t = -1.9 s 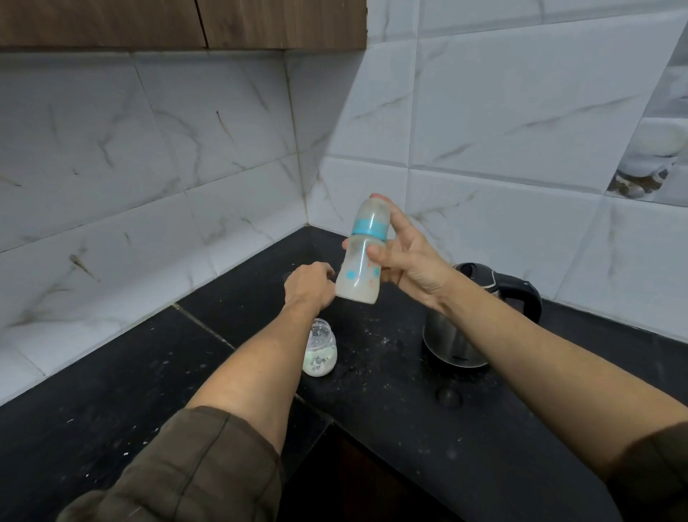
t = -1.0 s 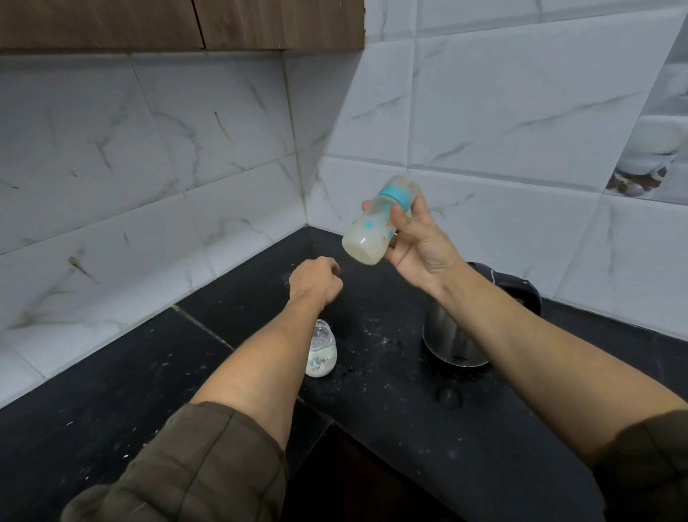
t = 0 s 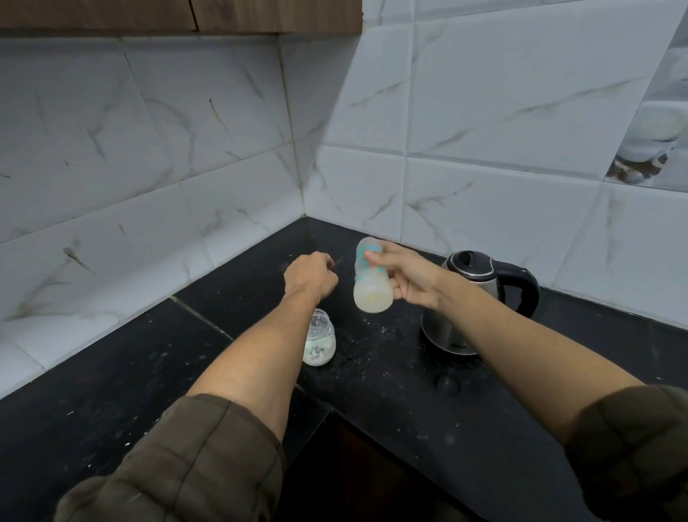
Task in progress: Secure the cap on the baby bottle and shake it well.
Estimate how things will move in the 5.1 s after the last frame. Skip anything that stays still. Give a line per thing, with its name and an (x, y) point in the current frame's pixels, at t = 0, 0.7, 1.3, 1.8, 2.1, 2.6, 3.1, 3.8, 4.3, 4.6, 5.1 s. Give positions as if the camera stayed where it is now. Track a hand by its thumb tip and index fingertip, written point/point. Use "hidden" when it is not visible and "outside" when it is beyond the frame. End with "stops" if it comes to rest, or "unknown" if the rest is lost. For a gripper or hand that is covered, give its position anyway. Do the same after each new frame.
baby bottle with blue collar: (372, 276) (373, 271) (380, 224) (374, 223) (363, 240) (384, 227) (374, 257) (372, 272) (379, 253) (382, 231) (393, 221)
right hand: (366, 254)/(364, 252) (364, 249)/(364, 256) (381, 212)/(381, 190) (378, 210)/(379, 186) (363, 235)/(359, 198) (385, 208)/(387, 205) (372, 234)/(369, 233) (366, 249)/(364, 261) (376, 230)/(378, 229) (387, 214)/(393, 196) (397, 198)/(397, 192)

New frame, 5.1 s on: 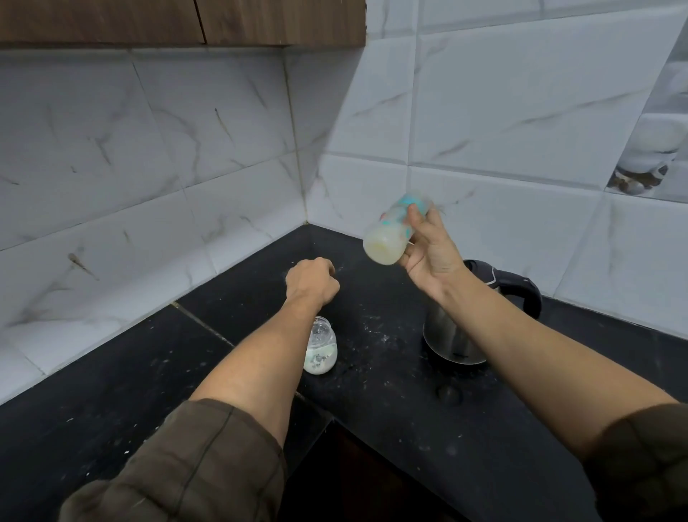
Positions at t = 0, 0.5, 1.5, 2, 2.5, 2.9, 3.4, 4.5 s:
baby bottle with blue collar: (396, 230) (379, 242) (380, 273) (378, 290) (387, 248) (391, 239) (389, 242) (386, 276)
right hand: (400, 208)/(399, 201) (382, 226)/(383, 208) (375, 254)/(375, 266) (368, 269)/(368, 278) (393, 225)/(396, 213) (400, 216)/(400, 210) (395, 220)/(393, 216) (380, 257)/(381, 269)

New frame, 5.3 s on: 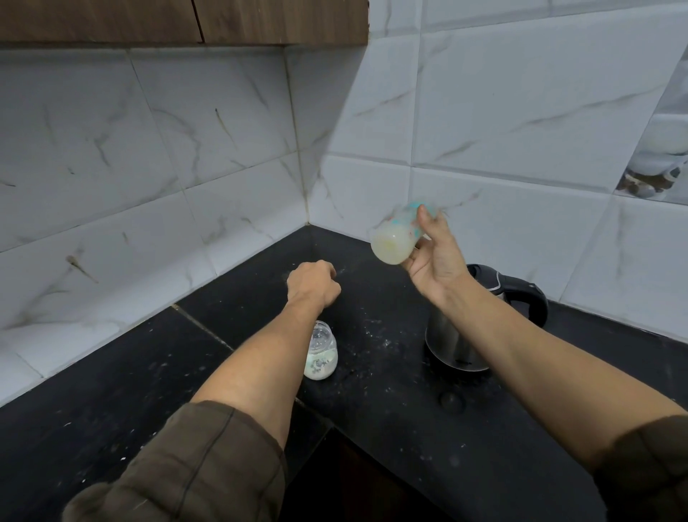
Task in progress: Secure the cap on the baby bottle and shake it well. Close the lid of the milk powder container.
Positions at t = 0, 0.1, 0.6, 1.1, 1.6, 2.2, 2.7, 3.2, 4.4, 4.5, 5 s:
baby bottle with blue collar: (401, 234) (390, 247) (385, 255) (384, 262) (389, 303) (387, 341) (379, 344) stops
lilac jar lid: hidden hidden hidden hidden hidden hidden (298, 342) (298, 342) (290, 314) (289, 294) (300, 293)
left hand: (326, 286)/(332, 275) (326, 285)/(332, 275) (328, 284)/(333, 273) (328, 284)/(332, 272) (325, 295)/(333, 285) (317, 306)/(322, 302) (307, 294)/(310, 288) (255, 295)/(259, 285) (244, 303)/(249, 297) (248, 301)/(254, 293) (273, 318)/(273, 296)
right hand: (409, 212)/(406, 208) (398, 223)/(394, 215) (390, 234)/(383, 218) (383, 247)/(383, 224) (374, 310)/(397, 283) (378, 355)/(394, 321) (370, 289)/(391, 269) (290, 310)/(295, 298) (270, 313)/(285, 293) (269, 295)/(286, 279) (289, 309)/(314, 301)

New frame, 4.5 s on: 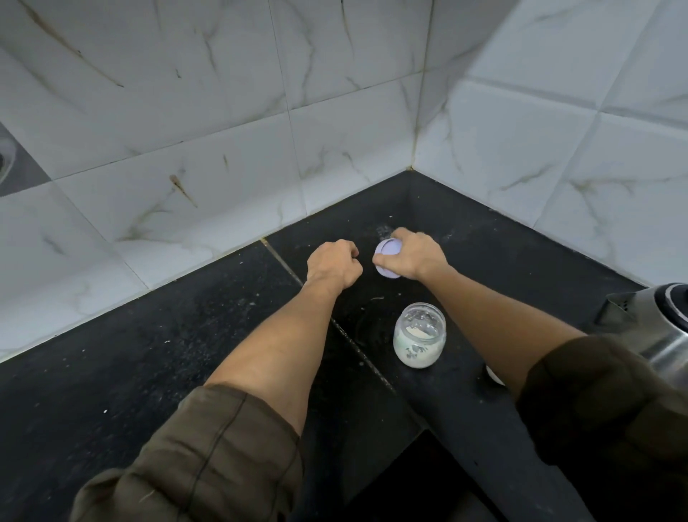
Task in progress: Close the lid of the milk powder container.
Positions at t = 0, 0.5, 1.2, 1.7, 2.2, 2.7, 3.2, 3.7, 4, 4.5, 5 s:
glass milk powder jar: (419, 336) (419, 336) (416, 338) (418, 339) (419, 340) (419, 339) (419, 340) (419, 339) (420, 340) (423, 339) (511, 305)
lilac jar lid: (391, 258) (416, 268) (419, 310) (419, 313) (419, 314) (419, 312) (419, 312) (420, 313) (420, 313) (424, 312) (518, 281)
left hand: (348, 261)/(354, 251) (379, 292)/(379, 263) (428, 361)/(403, 323) (434, 358)/(406, 322) (435, 358)/(404, 320) (435, 357)/(402, 317) (436, 358)/(403, 321) (435, 357)/(403, 322) (435, 358)/(403, 321) (446, 355)/(413, 317) (481, 285)/(444, 253)
right hand: (373, 260)/(393, 242) (407, 291)/(439, 287) (411, 335)/(428, 304) (410, 338)/(436, 313) (417, 342)/(425, 321) (404, 329)/(435, 301) (404, 330)/(444, 310) (404, 326)/(443, 322) (407, 333)/(433, 311) (406, 317)/(435, 319) (498, 288)/(528, 279)

